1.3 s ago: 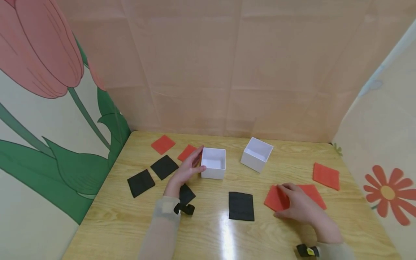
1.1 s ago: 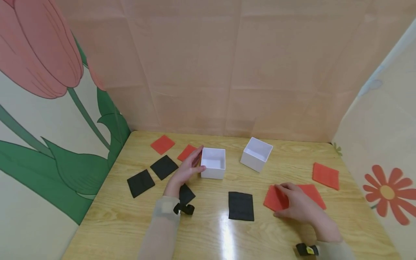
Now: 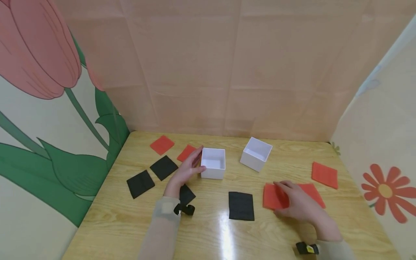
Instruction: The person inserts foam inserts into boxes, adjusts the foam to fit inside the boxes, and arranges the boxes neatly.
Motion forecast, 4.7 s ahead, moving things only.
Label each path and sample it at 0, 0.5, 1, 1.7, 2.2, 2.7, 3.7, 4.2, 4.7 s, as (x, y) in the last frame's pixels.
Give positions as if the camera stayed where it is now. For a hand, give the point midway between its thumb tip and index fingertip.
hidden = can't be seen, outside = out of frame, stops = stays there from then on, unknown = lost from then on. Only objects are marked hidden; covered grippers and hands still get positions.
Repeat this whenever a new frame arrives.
red foam square: (276, 197) (275, 194) (269, 189) (251, 180) (227, 176) (218, 160) (213, 158) stops
right hand: (281, 198) (280, 193) (276, 189) (258, 180) (234, 176) (225, 161) (219, 158) stops

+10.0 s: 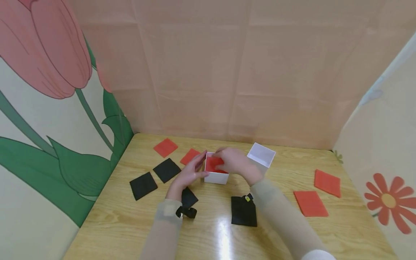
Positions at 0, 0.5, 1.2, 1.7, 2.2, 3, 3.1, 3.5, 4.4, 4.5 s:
right hand: (221, 164) (227, 165) (225, 167) (227, 162) (247, 168) (304, 192) (308, 195) (315, 203) stops

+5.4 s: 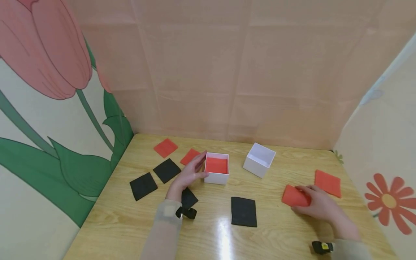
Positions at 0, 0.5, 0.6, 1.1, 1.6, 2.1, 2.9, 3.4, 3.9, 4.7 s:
red foam square: (296, 197) (297, 197) (297, 196) (298, 191) (295, 182) (277, 177) (242, 173) (226, 170) (221, 165) (218, 162)
right hand: (302, 198) (302, 197) (302, 197) (303, 191) (299, 182) (280, 176) (248, 174) (231, 171) (227, 166) (224, 163)

